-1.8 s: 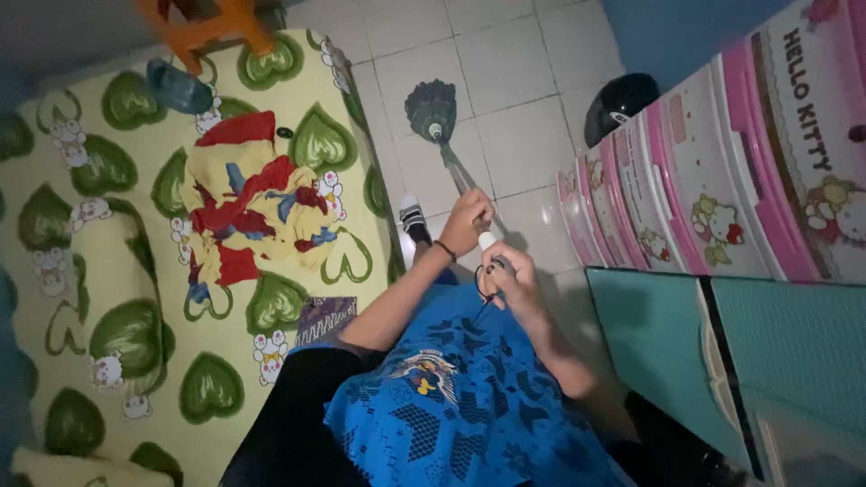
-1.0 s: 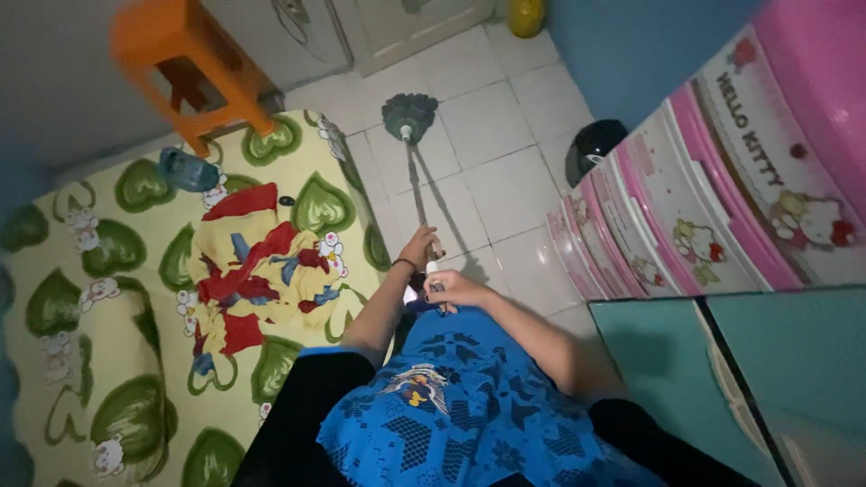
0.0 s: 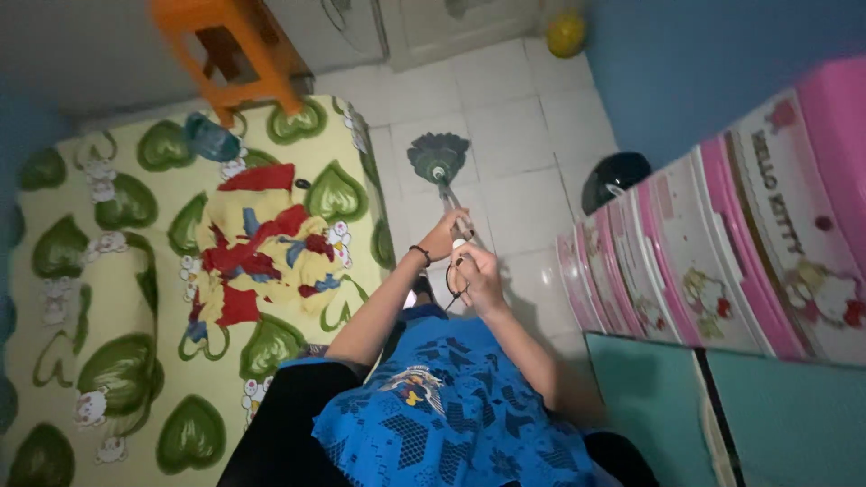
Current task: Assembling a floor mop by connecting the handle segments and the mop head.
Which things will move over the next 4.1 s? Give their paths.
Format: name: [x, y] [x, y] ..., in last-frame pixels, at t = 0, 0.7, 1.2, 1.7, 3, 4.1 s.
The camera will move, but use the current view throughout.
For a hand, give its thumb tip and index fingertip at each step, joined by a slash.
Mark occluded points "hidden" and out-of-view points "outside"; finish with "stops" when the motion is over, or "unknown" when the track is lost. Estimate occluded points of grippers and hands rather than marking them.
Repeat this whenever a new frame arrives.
grey string mop with long handle: [445, 202] [468, 141] [475, 196] [483, 210] [465, 189] [457, 143]
left hand: [470, 233]/[469, 223] [478, 269]/[479, 260] [491, 302]/[493, 299] [422, 308]/[427, 309] [482, 236]/[491, 242] [480, 180]/[477, 186]
right hand: [459, 258]/[454, 267] [494, 233]/[493, 237] [527, 305]/[520, 309] [559, 262]/[540, 271] [499, 296]/[492, 298] [472, 236]/[468, 226]

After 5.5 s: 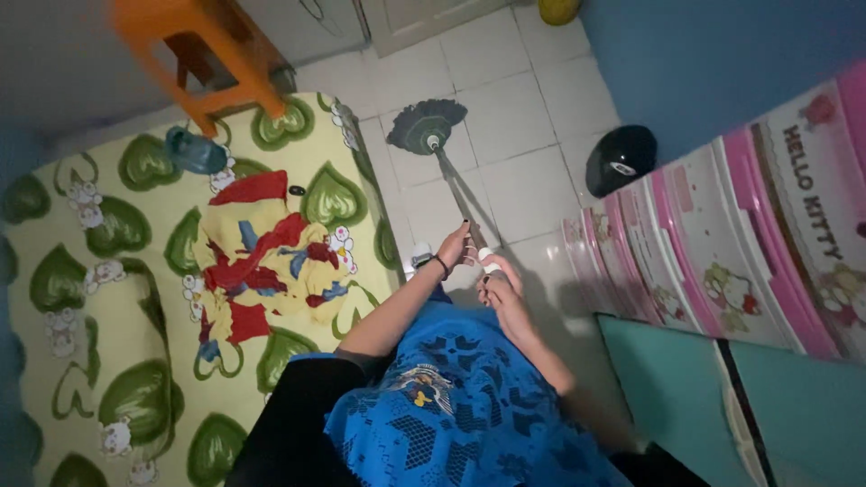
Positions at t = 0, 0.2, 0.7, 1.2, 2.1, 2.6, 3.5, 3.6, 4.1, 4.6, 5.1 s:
grey string mop with long handle: [452, 187] [446, 149] [450, 146] [456, 195] [458, 151] [447, 125] [473, 231] [465, 225] [426, 172] [424, 129] [472, 176]
left hand: [466, 220]/[481, 228] [456, 195]/[471, 207] [472, 236]/[480, 245] [468, 245]/[486, 255] [418, 277]/[412, 272] [421, 268]/[412, 271] [444, 308]/[442, 296] [445, 308]/[443, 298] [410, 283]/[406, 281] [388, 277]/[379, 281] [465, 235]/[476, 217]
right hand: [487, 284]/[483, 261] [471, 221]/[468, 204] [474, 253]/[473, 240] [486, 305]/[486, 292] [483, 212]/[475, 218] [467, 209]/[464, 211] [506, 329]/[501, 327] [496, 324]/[489, 319] [432, 251]/[430, 253] [428, 230]/[429, 227] [504, 287]/[502, 278]

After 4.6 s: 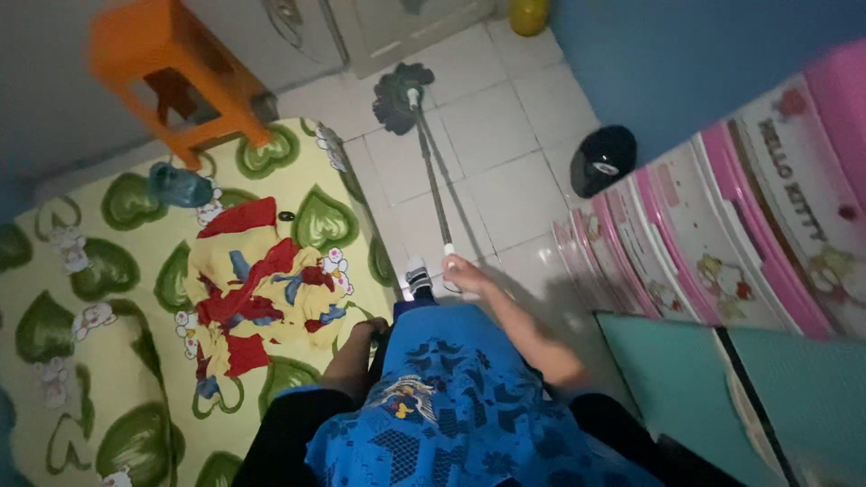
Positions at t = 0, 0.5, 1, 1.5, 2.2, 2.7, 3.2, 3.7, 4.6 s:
grey string mop with long handle: [432, 176] [490, 230] [532, 263] [468, 207] [482, 186] [497, 252] [476, 208] [497, 141] [544, 230]
left hand: [406, 323]/[396, 327] [481, 277]/[490, 257] [482, 313]/[488, 312] [437, 293]/[438, 292] [444, 240]/[452, 250] [510, 276]/[508, 296] [473, 230]/[474, 240] [427, 251]/[435, 260] [524, 288]/[539, 255]
right hand: [443, 275]/[444, 272] [532, 339]/[529, 330] [579, 356]/[584, 327] [477, 283]/[478, 262] [521, 288]/[527, 280] [533, 371]/[533, 375] [438, 289]/[441, 286] [441, 219]/[445, 209] [532, 374]/[540, 374]

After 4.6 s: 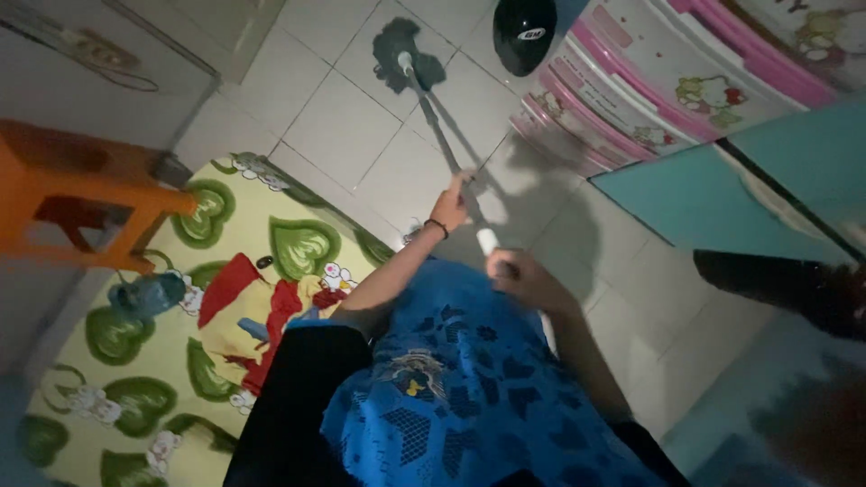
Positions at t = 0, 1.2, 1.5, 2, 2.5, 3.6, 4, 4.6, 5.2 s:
grey string mop with long handle: [441, 139] [514, 250] [507, 291] [532, 337] [567, 409] [822, 441] [815, 293] outside outside
left hand: [464, 202]/[460, 163] [533, 298]/[531, 285] [532, 328]/[531, 327] [552, 366]/[549, 355] [573, 414]/[579, 415] [860, 448]/[827, 431] [764, 479]/[746, 470] [763, 486]/[738, 475] outside
right hand: [489, 281]/[498, 278] [583, 369]/[572, 380] [595, 431]/[582, 437] [643, 464]/[619, 455] outside outside outside outside outside

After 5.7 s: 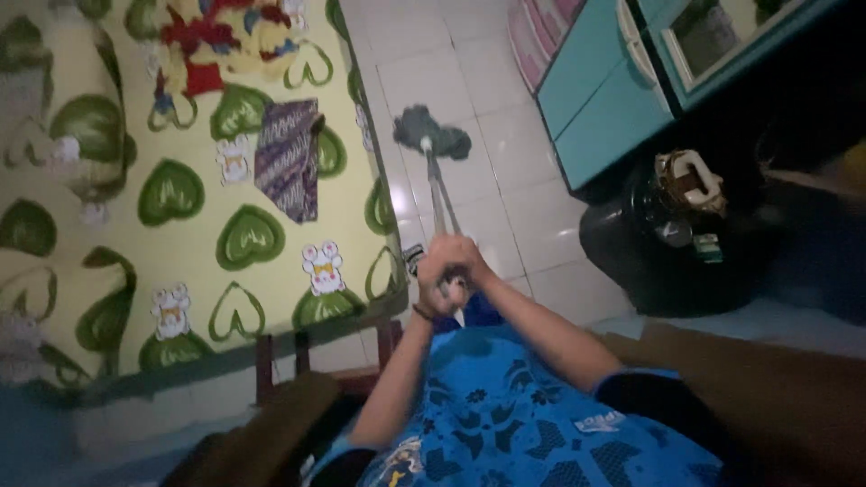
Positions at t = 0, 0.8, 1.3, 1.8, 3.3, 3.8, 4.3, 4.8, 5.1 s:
grey string mop with long handle: [436, 196] [403, 202] [379, 164] [393, 122] [402, 147] [393, 193] [388, 125] [397, 145] [346, 168]
left hand: [461, 279]/[465, 262] [441, 293]/[441, 288] [386, 253]/[386, 248] [426, 235]/[427, 227] [376, 216]/[377, 214] [391, 286]/[384, 280] [367, 227]/[369, 218] [393, 228]/[391, 225] [314, 231]/[318, 230]
right hand: [442, 263]/[440, 258] [429, 283]/[410, 245] [426, 241]/[418, 232] [433, 216]/[416, 214] [410, 241]/[405, 225] [417, 234]/[395, 241] [425, 242]/[418, 239] [428, 229]/[414, 230] [399, 233]/[383, 244]

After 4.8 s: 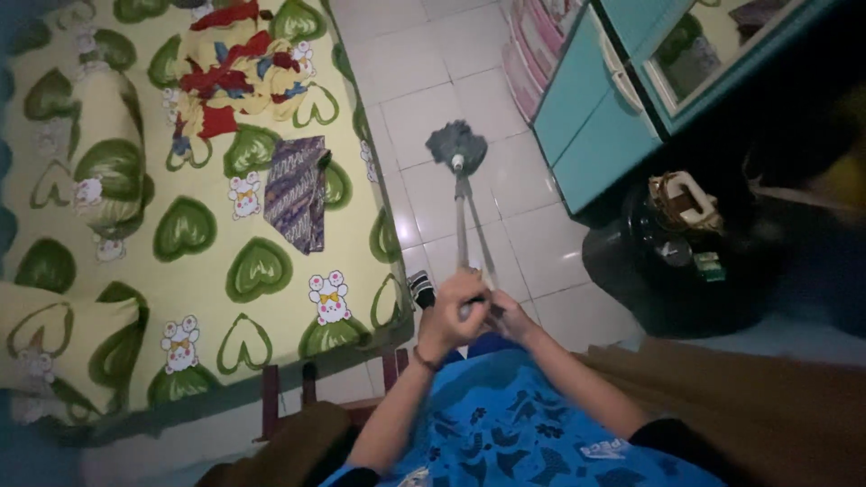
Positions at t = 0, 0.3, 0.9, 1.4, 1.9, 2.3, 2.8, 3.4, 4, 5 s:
grey string mop with long handle: [460, 221] [441, 258] [459, 244] [456, 214] [445, 259] [448, 255] [445, 209] [465, 246] [461, 217] [461, 232]
left hand: [481, 306]/[478, 304] [418, 323]/[419, 321] [463, 327]/[459, 331] [454, 311]/[451, 311] [438, 350]/[441, 350] [465, 365]/[468, 355] [448, 304]/[448, 297] [484, 350]/[482, 352] [482, 317]/[483, 307] [468, 320]/[472, 317]
right hand: [488, 293]/[474, 295] [470, 305]/[452, 316] [450, 318]/[433, 312] [454, 324]/[445, 321] [448, 359]/[438, 354] [449, 357]/[431, 340] [447, 306]/[436, 297] [480, 349]/[457, 333] [475, 319]/[460, 310] [476, 306]/[479, 299]

